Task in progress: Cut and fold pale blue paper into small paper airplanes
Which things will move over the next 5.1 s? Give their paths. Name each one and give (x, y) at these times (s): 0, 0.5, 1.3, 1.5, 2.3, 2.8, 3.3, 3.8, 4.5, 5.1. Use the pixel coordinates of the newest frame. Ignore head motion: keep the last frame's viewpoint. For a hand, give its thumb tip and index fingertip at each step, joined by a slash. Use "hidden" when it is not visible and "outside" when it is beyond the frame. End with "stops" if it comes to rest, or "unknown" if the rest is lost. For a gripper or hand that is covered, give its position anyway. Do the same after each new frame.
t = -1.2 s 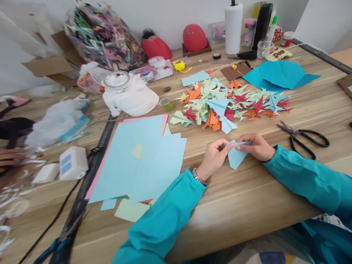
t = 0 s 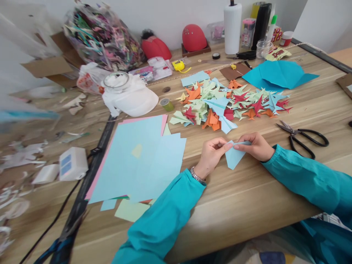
pale blue folded paper airplane: (234, 155) (234, 154) (233, 142) (232, 133) (235, 134) (237, 135) (237, 135) (232, 134) (231, 133) (233, 140)
left hand: (234, 144)/(229, 149) (233, 143)/(229, 150) (224, 135)/(225, 139) (226, 137)/(226, 139) (233, 142)/(233, 150) (234, 143)/(234, 151) (236, 145)/(234, 154) (234, 145)/(234, 151) (233, 147)/(233, 149) (237, 149)/(235, 150)
right hand: (233, 147)/(236, 150) (235, 140)/(238, 150) (235, 147)/(234, 131) (234, 149)/(232, 138) (235, 144)/(238, 140) (233, 146)/(238, 140) (234, 146)/(234, 134) (235, 143)/(235, 128) (235, 146)/(235, 129) (234, 147)/(235, 135)

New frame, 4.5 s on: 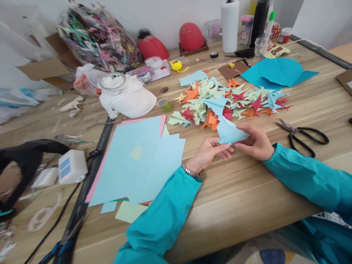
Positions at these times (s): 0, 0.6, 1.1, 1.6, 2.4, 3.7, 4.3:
pale blue folded paper airplane: (230, 133) (233, 140) (230, 134) (227, 131) (229, 133) (232, 135) (232, 135)
left hand: (232, 147)/(232, 149) (237, 149)/(234, 150) (236, 148)/(234, 149) (233, 145)/(232, 146) (236, 144)/(234, 148) (240, 148)/(237, 153) (239, 148)/(234, 152)
right hand: (234, 146)/(234, 129) (234, 147)/(234, 135) (234, 147)/(234, 128) (237, 135)/(235, 135) (232, 146)/(235, 145) (235, 144)/(237, 145) (233, 147)/(236, 149)

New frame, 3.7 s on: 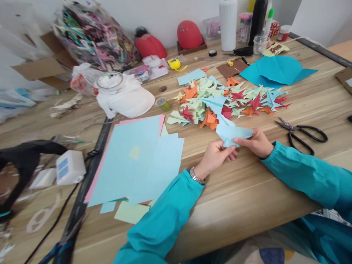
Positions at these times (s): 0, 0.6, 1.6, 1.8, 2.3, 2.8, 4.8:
pale blue folded paper airplane: (231, 134) (231, 133) (234, 140) (234, 141) (233, 136) stops
left hand: (239, 147)/(236, 152) (238, 146)/(233, 151) (235, 143)/(231, 153) (234, 143)/(232, 151) (233, 142)/(229, 149) stops
right hand: (234, 142)/(236, 144) (232, 146)/(235, 147) (233, 148)/(237, 153) (234, 146)/(238, 152) (232, 146)/(235, 149) (231, 151)/(234, 151) unknown

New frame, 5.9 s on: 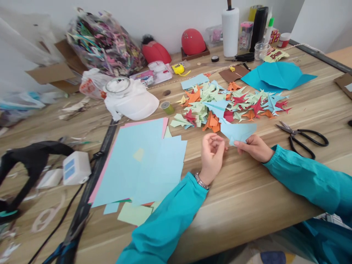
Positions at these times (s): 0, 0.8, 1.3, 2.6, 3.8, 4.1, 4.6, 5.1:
pale blue folded paper airplane: (237, 133) (239, 135) (233, 135) (233, 150) (233, 147) (234, 150) stops
left hand: (225, 142)/(221, 138) (231, 145)/(231, 145) (226, 140)/(223, 139) (230, 143)/(225, 141) (230, 145)/(229, 140) (231, 145)/(230, 143) (231, 143)/(228, 143) (231, 142)/(226, 141)
right hand: (234, 144)/(240, 155) (241, 141)/(239, 158) (241, 133)/(243, 129) (236, 142)/(237, 141) (235, 144)/(234, 141) (235, 143)/(237, 144) (236, 142)/(237, 143) (235, 143)/(239, 141)

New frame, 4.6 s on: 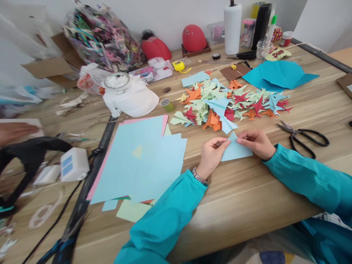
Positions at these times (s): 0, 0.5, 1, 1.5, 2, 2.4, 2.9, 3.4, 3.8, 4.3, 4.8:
left hand: (231, 141)/(229, 142) (232, 141)/(226, 140) (232, 141)/(227, 138) (232, 141)/(225, 137) (232, 141)/(225, 138) (231, 140)/(227, 138) (235, 142)/(229, 139) (236, 143)/(229, 139) (238, 144)/(230, 139) (236, 142)/(231, 139) (235, 141)/(231, 139)
right hand: (237, 141)/(237, 142) (235, 142)/(239, 140) (235, 141)/(240, 140) (236, 137)/(246, 148) (236, 139)/(242, 148) (235, 141)/(239, 149) (235, 141)/(239, 148) (234, 143)/(240, 150) (234, 142)/(239, 149) stops

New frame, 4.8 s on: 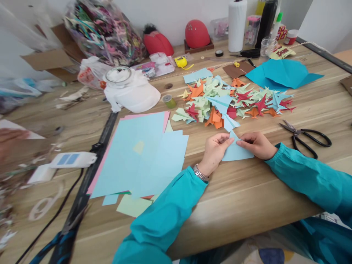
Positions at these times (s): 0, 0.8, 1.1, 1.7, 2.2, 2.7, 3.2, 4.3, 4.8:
pale blue folded paper airplane: (236, 150) (235, 154) (237, 150) (238, 150) (237, 147) (238, 148) (234, 136) (241, 140) (242, 147)
left hand: (237, 139)/(233, 137) (230, 132)/(227, 145) (240, 142)/(235, 144) (241, 143)/(236, 148) (236, 139)/(234, 143) (238, 142)/(231, 148) (229, 134)/(230, 134) (235, 142)/(232, 136) (237, 143)/(234, 144)
right hand: (236, 144)/(238, 149) (236, 147)/(238, 153) (238, 143)/(239, 147) (238, 144)/(242, 149) (241, 136)/(242, 142) (239, 138)/(242, 143) (242, 136)/(238, 134) (236, 144)/(234, 138) (238, 146)/(237, 144)

